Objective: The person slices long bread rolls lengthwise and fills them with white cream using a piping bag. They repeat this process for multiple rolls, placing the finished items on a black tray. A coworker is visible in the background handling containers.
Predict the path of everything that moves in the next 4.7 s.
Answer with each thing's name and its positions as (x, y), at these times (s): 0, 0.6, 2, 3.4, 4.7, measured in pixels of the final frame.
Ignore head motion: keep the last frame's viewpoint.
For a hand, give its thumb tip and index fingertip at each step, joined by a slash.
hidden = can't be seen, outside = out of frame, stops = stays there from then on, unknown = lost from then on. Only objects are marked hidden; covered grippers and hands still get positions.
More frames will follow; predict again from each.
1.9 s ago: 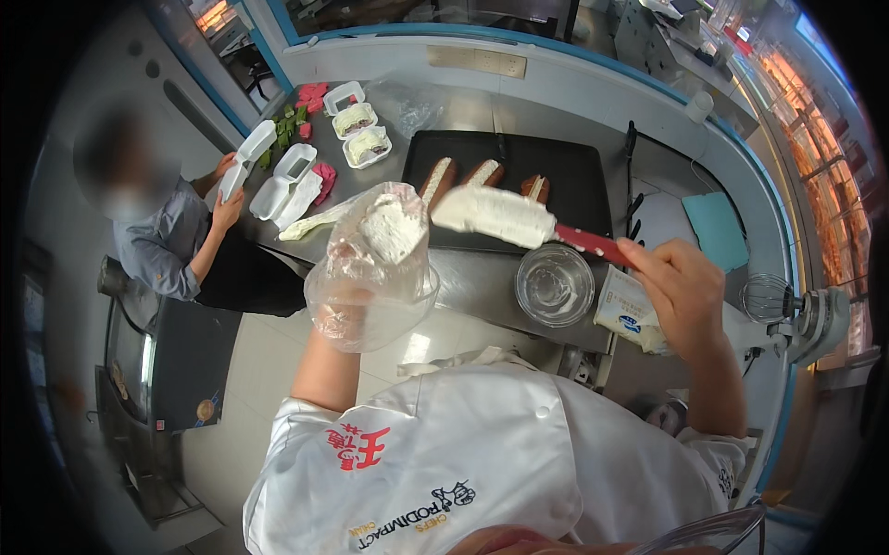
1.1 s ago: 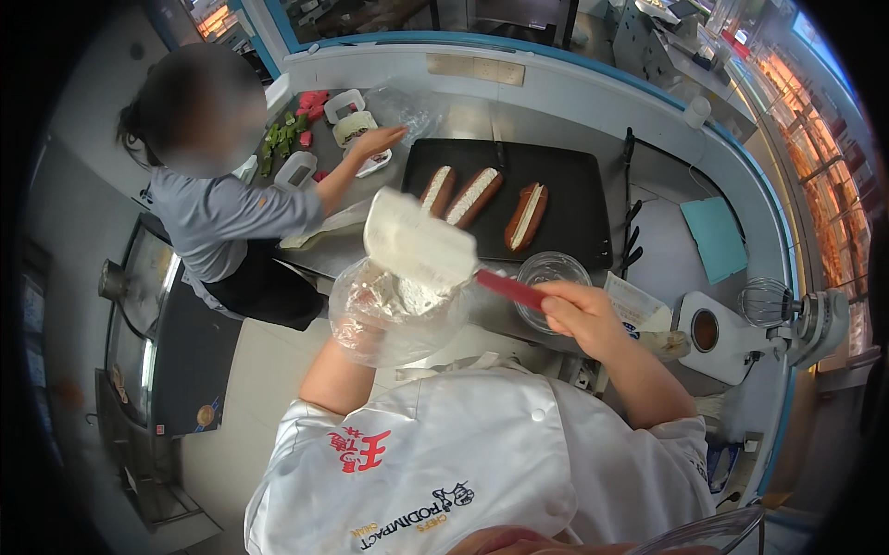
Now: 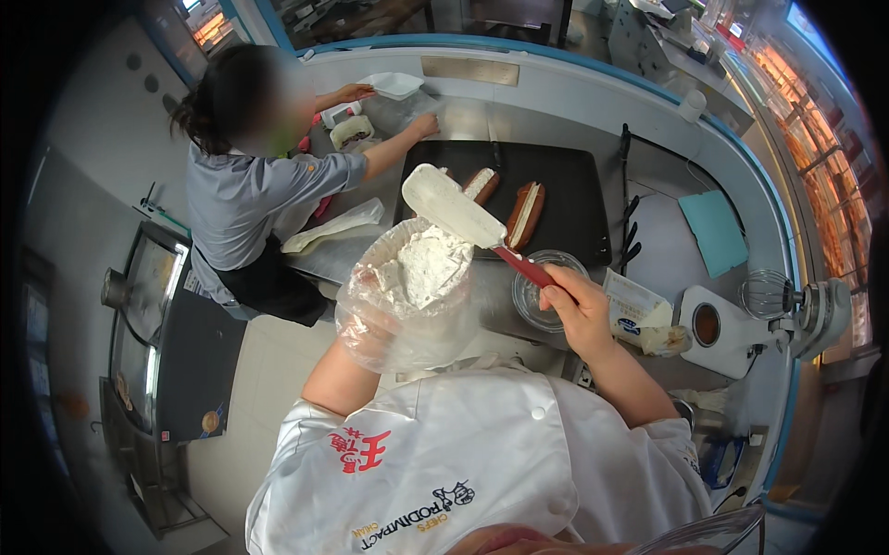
white spatula with red handle: (482, 233) (459, 198) (499, 260) (574, 290) hidden
clear piping bag with metal nozzle: (410, 289) (417, 279) (388, 284) (383, 276) (491, 237)
left hand: (379, 245)/(423, 224) (397, 236)/(426, 213) (436, 291)/(416, 213) (393, 247)/(398, 228) (463, 255)/(479, 225)
right hand: (547, 288)/(538, 265) (542, 269)/(543, 234) (576, 294)/(574, 280) (615, 310)/(611, 306) (559, 210)/(534, 196)

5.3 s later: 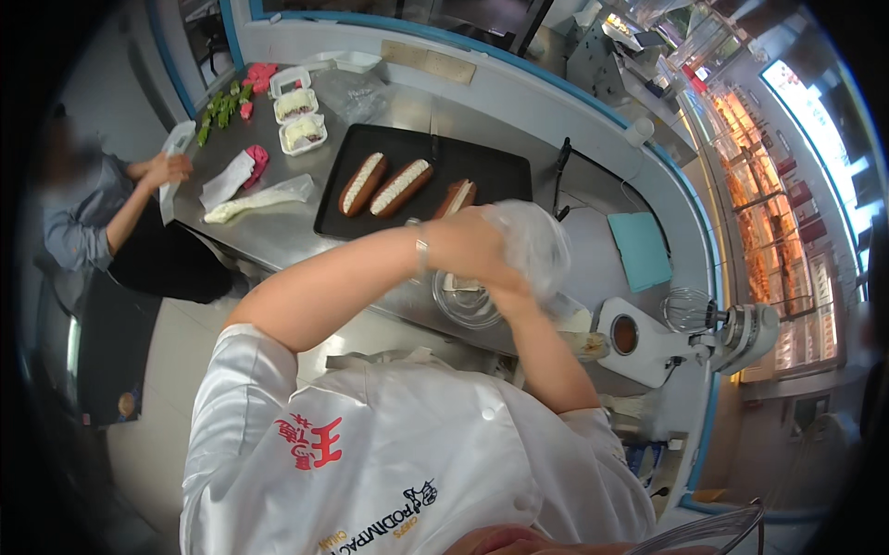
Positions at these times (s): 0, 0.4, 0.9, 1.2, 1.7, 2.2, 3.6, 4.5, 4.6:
clear piping bag with metal nozzle: (528, 250) (514, 290) (520, 291) (538, 280) (586, 280) (595, 300) (567, 234) (583, 201) (580, 191)
long bread roll with cream: (454, 201) (454, 201) (454, 201) (454, 201) (454, 201) (454, 201) (488, 180) (486, 194) (491, 198)
left hand: (519, 273)/(509, 250) (561, 356)/(573, 341) (575, 360)/(587, 344) (519, 354)/(536, 340) (386, 269)/(385, 266) (442, 197)/(436, 210) (478, 159)/(498, 172) (480, 153)/(513, 171) (489, 154)/(521, 175)
right hand: (485, 255)/(489, 229) (526, 282)/(509, 279) (536, 271)/(513, 271) (559, 263)/(550, 269) (601, 261)/(596, 273) (615, 281)/(610, 297) (529, 215)/(525, 218) (517, 178)/(524, 186) (519, 170)/(531, 173)

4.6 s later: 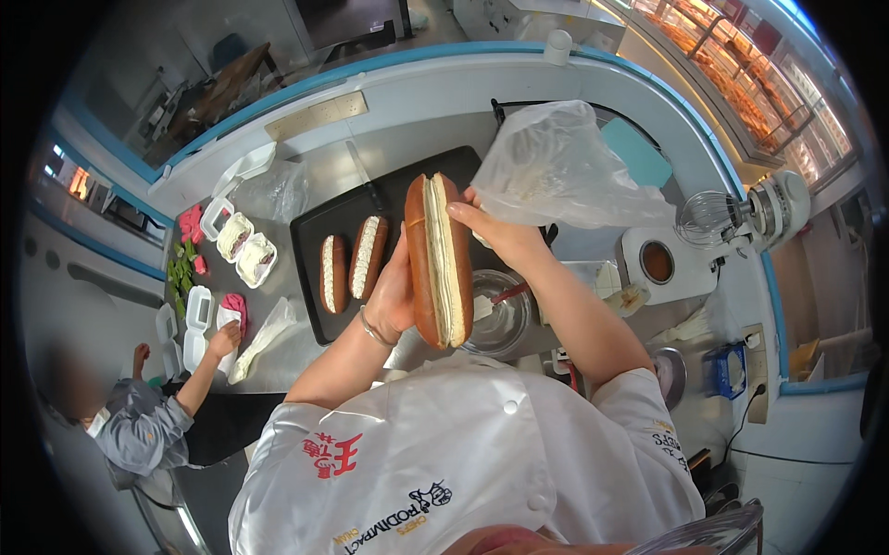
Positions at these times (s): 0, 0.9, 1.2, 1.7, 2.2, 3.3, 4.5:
clear piping bag with metal nozzle: (528, 187) (581, 214) (566, 236) (551, 249) (546, 259) (535, 287) (559, 284)
left hand: (408, 218)/(454, 216) (403, 229)/(451, 229) (420, 244)/(456, 225) (471, 271)/(460, 229) (417, 249)/(453, 215) (398, 245)/(455, 218) (384, 240)/(447, 224)
right hand: (450, 210)/(465, 201) (661, 157)/(622, 210) (655, 172)/(604, 228) (652, 195)/(590, 255) (654, 205)/(588, 266) (657, 252)/(583, 306) (715, 245)/(639, 293)

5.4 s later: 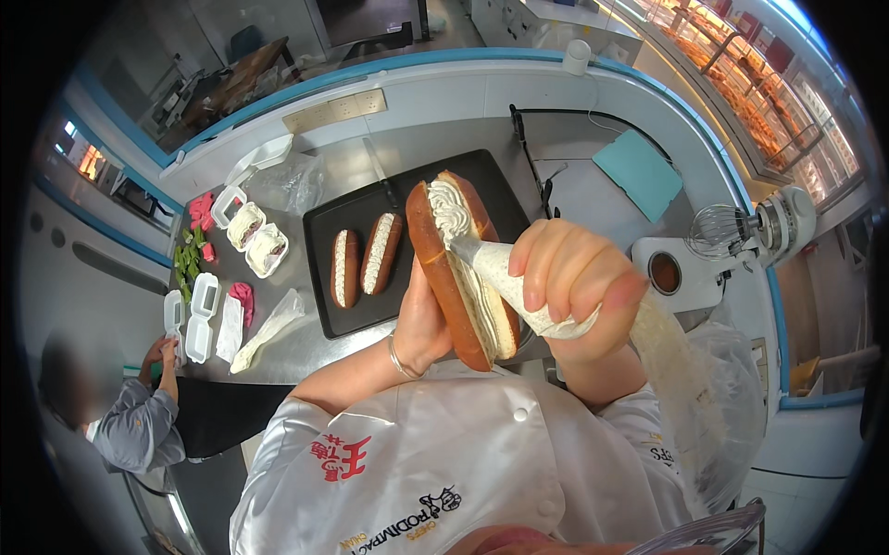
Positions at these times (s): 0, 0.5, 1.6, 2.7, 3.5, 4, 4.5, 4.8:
clear piping bag with metal nozzle: (547, 302) (548, 308) (544, 331) (546, 358) (578, 318) (556, 316) (536, 343) (543, 339)
long bread roll with cream: (460, 271) (456, 271) (443, 266) (426, 256) (418, 249) stops
left hand: (419, 238)/(477, 228) (419, 248)/(470, 237) (403, 237)/(456, 227) (383, 232)/(432, 216) (369, 222)/(415, 204) (374, 218)/(420, 198) (367, 214)/(418, 194) (362, 216)/(414, 192)
right hand: (651, 282)/(579, 315) (644, 296)/(576, 321) (623, 343)/(567, 348) (600, 370)/(560, 364) (689, 279)/(635, 316) (651, 261)/(598, 318) (631, 342)/(559, 359) (636, 344)/(567, 357)

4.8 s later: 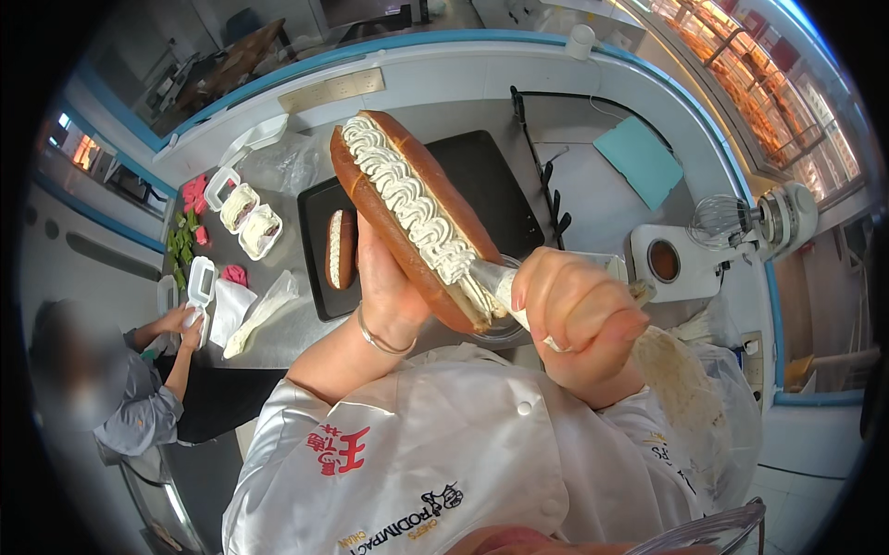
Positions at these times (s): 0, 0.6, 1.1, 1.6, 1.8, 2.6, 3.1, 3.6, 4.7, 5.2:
clear piping bag with metal nozzle: (553, 322) (560, 323) (560, 320) (563, 324) (551, 349) (649, 335) (656, 318) (638, 288) (639, 301) (561, 318)
long bread roll with cream: (417, 221) (415, 210) (409, 200) (408, 203) (411, 203) (416, 266) (456, 199) stops
left hand: (359, 190)/(416, 166) (356, 187)/(412, 164) (351, 177)/(401, 157) (358, 173)/(392, 155) (361, 168)/(401, 153) (402, 234)/(433, 241) (425, 208)/(462, 210) (430, 226)/(423, 211) (481, 252)/(481, 245) (386, 299)/(379, 289)
right hand: (652, 328)/(576, 341) (631, 336)/(575, 343) (614, 340)/(565, 341) (605, 357)/(562, 348) (566, 386)/(545, 369) (699, 308)/(662, 347) (694, 286)/(667, 322) (674, 257)/(653, 297) (677, 273)/(654, 310) (602, 289)/(572, 332)

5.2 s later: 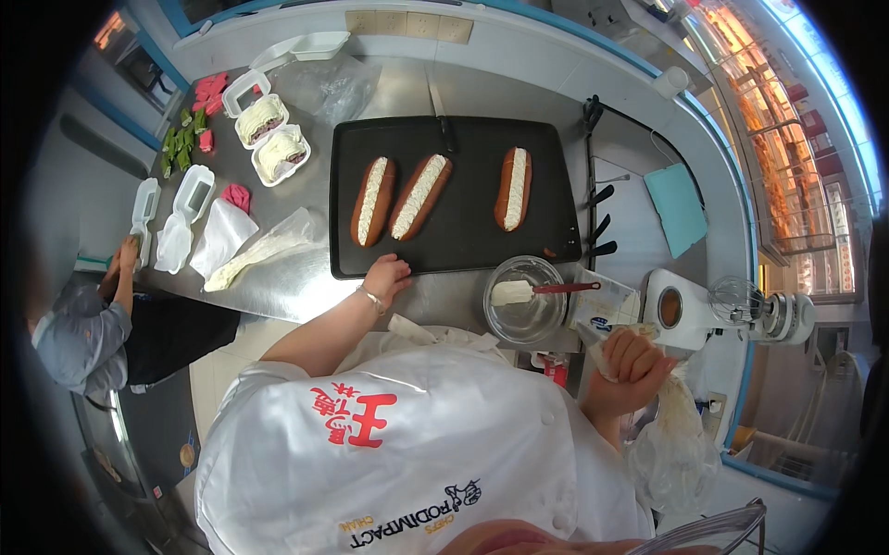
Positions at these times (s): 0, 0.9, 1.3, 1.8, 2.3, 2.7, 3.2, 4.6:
clear piping bag with metal nozzle: (632, 368) (619, 311) (627, 307) (594, 315) (563, 346) (567, 305) (567, 287) (536, 235)
long bread roll with cream: (421, 197) (443, 200) stops
long bread roll with cream: (372, 201) (372, 201) (372, 201) (372, 201) (381, 201) (382, 198) (377, 199) (382, 21)
left hand: (403, 266)/(395, 252) (459, 143)/(430, 133) (434, 108)/(420, 117) (354, 191)/(359, 208) (368, 190)/(380, 202) (361, 199)/(370, 203) (353, 200)/(374, 204) (355, 64)/(430, 54)
right hand: (677, 357)/(635, 381) (662, 295)/(620, 326) (658, 286)/(619, 319) (623, 286)/(590, 326) (590, 320)/(557, 356) (576, 276)/(550, 314) (563, 257)/(543, 297) (450, 177)/(472, 124)

